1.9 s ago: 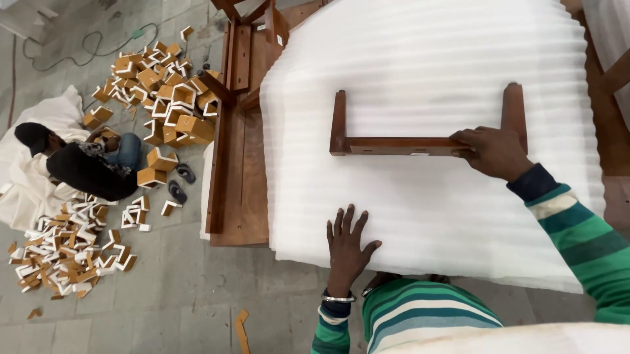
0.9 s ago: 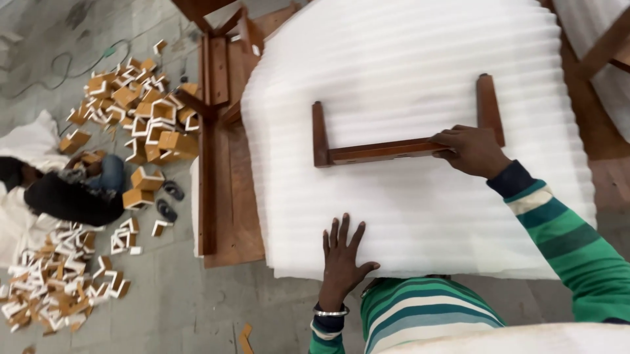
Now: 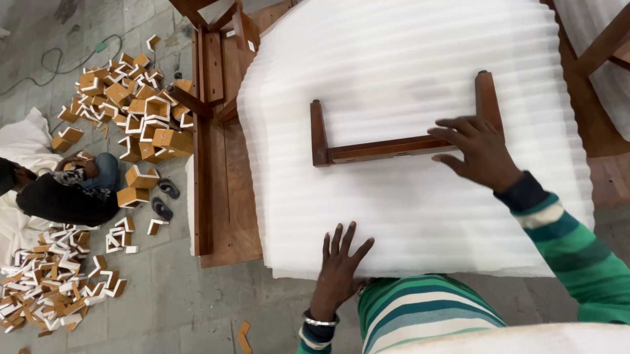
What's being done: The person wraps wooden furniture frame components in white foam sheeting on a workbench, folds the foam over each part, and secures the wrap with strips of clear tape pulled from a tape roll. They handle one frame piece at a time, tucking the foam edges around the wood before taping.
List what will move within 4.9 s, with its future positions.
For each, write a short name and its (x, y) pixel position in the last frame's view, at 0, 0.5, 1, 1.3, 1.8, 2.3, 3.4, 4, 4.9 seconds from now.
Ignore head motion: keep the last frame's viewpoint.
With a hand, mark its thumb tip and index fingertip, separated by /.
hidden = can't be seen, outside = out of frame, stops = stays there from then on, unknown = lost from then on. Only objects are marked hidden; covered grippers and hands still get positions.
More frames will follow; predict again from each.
U-shaped wooden leg frame with mounting plate: (608, 44) (608, 44) (608, 44) (608, 44) (608, 44) (608, 44) (419, 53) (407, 71) (421, 79)
white foam sheet: (413, 128) (404, 170) (401, 105) (404, 110) (389, 112) (368, 107) (370, 125) stops
left hand: (371, 279)/(367, 237) (339, 214)/(339, 208) (326, 103)/(322, 90) (342, 142)/(337, 124) (351, 146)/(340, 126) (360, 152)/(350, 135) (357, 152)/(347, 140) stops
right hand: (435, 161)/(431, 136) (466, 224)/(440, 202) (434, 71)/(438, 55) (435, 93)/(444, 80) (395, 153)/(395, 130) (425, 100)/(439, 76) (327, 67)/(347, 47) (397, 86)/(381, 57) (397, 90)/(399, 80)

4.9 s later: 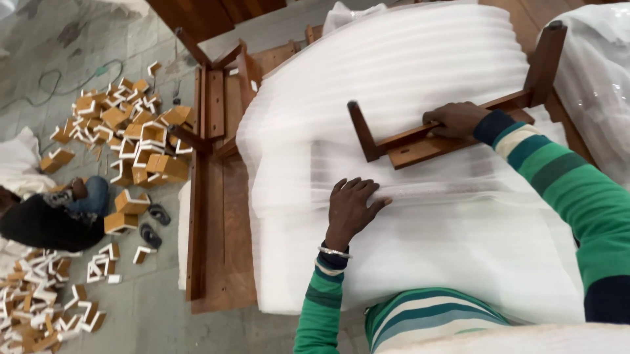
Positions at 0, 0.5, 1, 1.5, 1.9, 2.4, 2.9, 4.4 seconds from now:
U-shaped wooden leg frame with mounting plate: (455, 128) (443, 130) (397, 137) (397, 140) (399, 139) (409, 145) (399, 147) (411, 137)
left hand: (389, 199)/(375, 186) (394, 200)/(379, 189) (394, 200)/(381, 189) (395, 201)/(381, 187) (391, 204)/(381, 191) (395, 219)/(385, 206) (394, 220)/(384, 205) (318, 202)/(303, 184)
right hand: (429, 136)/(431, 126) (418, 126)/(413, 112) (380, 141)/(356, 130) (384, 154)/(371, 126) (434, 151)/(425, 121) (435, 156)/(422, 137) (431, 161)/(420, 133) (486, 207)/(498, 182)

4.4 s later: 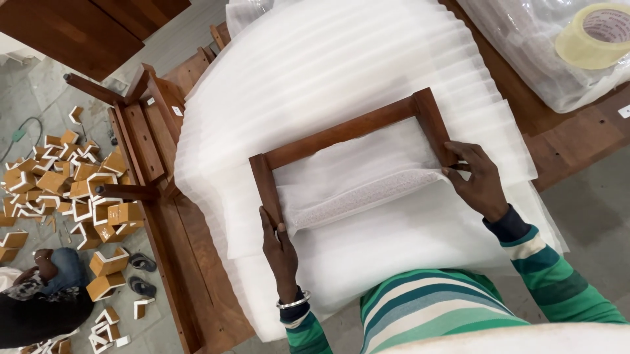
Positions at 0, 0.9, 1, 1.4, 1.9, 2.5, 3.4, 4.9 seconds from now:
white foam sheet: (354, 167) (354, 167) (354, 167) (348, 158) (348, 154) (360, 117) (362, 171) (372, 174)
left hand: (280, 221)/(260, 207) (283, 219)/(264, 206) (281, 219)/(262, 206) (278, 221)/(258, 210) (297, 208)/(276, 193) (317, 159)/(288, 114) (327, 245)/(337, 232) (322, 232)/(325, 222)
right hand: (442, 170)/(446, 143) (447, 169)/(456, 139) (446, 165)/(455, 136) (444, 42)/(462, 24) (441, 29)/(452, 22) (477, 163)/(463, 156) unknown

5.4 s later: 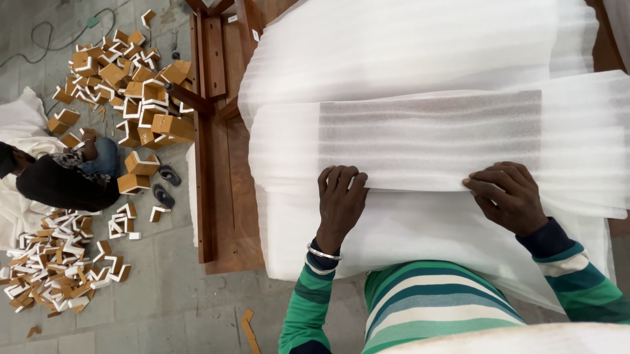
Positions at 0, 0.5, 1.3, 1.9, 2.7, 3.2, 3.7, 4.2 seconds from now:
white foam sheet: (431, 143) (426, 144) (430, 139) (427, 132) (426, 125) stops
roll of clear tape: outside outside outside outside outside (468, 168) (448, 166) (445, 145)
left hand: (364, 184)/(364, 176) (357, 189)/(361, 183) (317, 195)/(318, 185) (428, 183)/(427, 150) (413, 174)/(415, 142) (414, 175)/(415, 141) (429, 85)/(439, 79) (440, 101)/(447, 98)
right hand: (472, 188)/(467, 183) (469, 186)/(468, 186) (484, 189)/(477, 185) (491, 183)/(486, 176) outside (453, 186)/(455, 169) (452, 177)/(457, 160) (439, 145)/(459, 127)

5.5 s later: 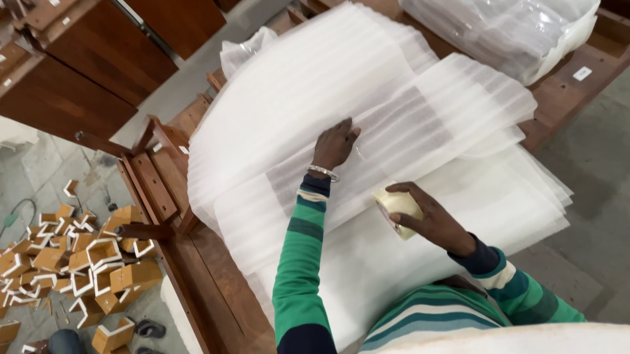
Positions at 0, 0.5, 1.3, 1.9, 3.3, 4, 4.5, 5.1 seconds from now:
roll of clear tape: (399, 209) (408, 216) (428, 223) (431, 227) (441, 234) (512, 210) (540, 38) hidden
left hand: (357, 130)/(352, 123) (366, 126)/(354, 105) (392, 179)/(394, 179) (402, 203)/(403, 194) (404, 186)/(402, 189) (413, 200)/(399, 175) (404, 216)/(388, 201) (329, 242)/(311, 231)
right hand: (390, 219)/(389, 194) (398, 205)/(393, 195) (407, 206)/(409, 200) (412, 200)/(401, 204) (409, 225)/(407, 220) (500, 198)/(489, 199) (517, 53)/(521, 30) (398, 149)/(387, 125)

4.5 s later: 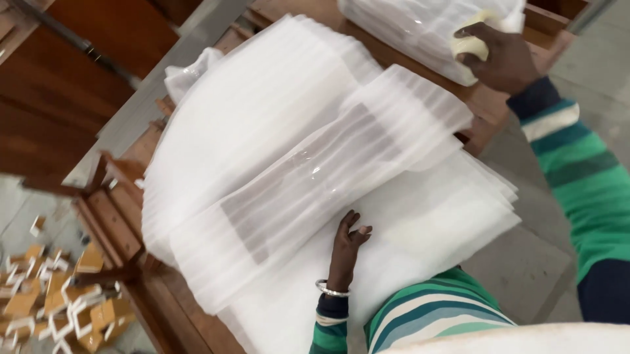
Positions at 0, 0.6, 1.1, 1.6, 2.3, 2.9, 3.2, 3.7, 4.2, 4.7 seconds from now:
white foam sheet: (313, 182) (313, 182) (308, 201) (292, 215) (288, 209) (308, 192) (310, 187) (300, 200) (299, 199) (300, 190)
roll of clear tape: (474, 43) hidden hidden hidden hidden hidden hidden hidden hidden (444, 61)
left hand: (365, 226)/(352, 210) (289, 260)/(270, 251) (292, 247)/(256, 246) (293, 249)/(256, 244) (279, 276)/(252, 270) (252, 255)/(241, 265) (239, 240)/(244, 236) (242, 239)/(231, 224) (277, 231)/(247, 224) (274, 243)/(243, 236)
right hand: (458, 57)/(460, 34) (350, 162)/(337, 140) (234, 220)/(217, 194) (227, 218)/(201, 203) (242, 225)/(245, 220) (258, 233)/(250, 215) (259, 235)/(249, 215) (245, 205)/(223, 202) (237, 215)/(234, 210) (276, 162)/(267, 147)

